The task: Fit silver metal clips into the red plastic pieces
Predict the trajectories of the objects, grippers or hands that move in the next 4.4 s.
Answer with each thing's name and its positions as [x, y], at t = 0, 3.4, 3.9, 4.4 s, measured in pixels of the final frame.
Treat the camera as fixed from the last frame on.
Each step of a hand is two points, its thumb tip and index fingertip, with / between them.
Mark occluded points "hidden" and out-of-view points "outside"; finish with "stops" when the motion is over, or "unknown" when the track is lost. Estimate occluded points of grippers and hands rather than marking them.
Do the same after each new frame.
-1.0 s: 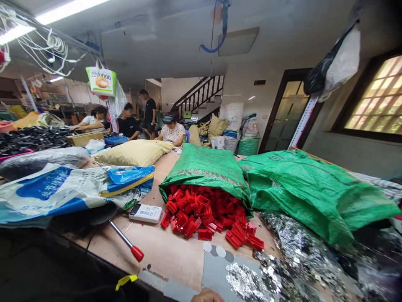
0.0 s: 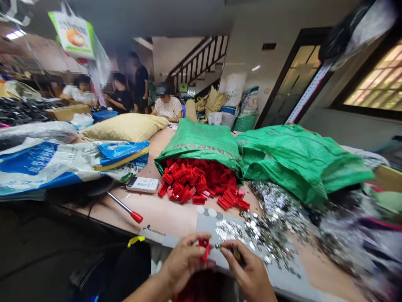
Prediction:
red plastic piece: [204, 249] hidden hidden [190, 233]
small yellow-handled screwdriver: [235, 253] hidden hidden [222, 249]
silver metal clip: [217, 247] hidden hidden [205, 241]

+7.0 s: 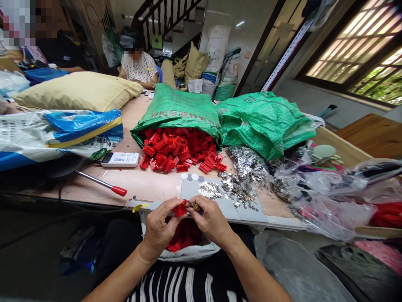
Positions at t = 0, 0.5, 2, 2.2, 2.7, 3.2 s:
red plastic piece: [180, 210] [180, 208] [186, 223] [187, 223] [180, 213] [177, 212]
small yellow-handled screwdriver: [195, 206] [203, 202] [200, 214] [201, 214] [211, 207] hidden
left hand: [182, 212]/[183, 201] [181, 213]/[181, 200] [186, 229]/[186, 215] [187, 229]/[187, 216] [182, 218]/[177, 207] [179, 217]/[176, 205]
right hand: [189, 209]/[187, 210] [193, 204]/[193, 206] [192, 223]/[192, 217] [194, 223]/[194, 217] [201, 206]/[201, 206] [214, 191]/[216, 192]

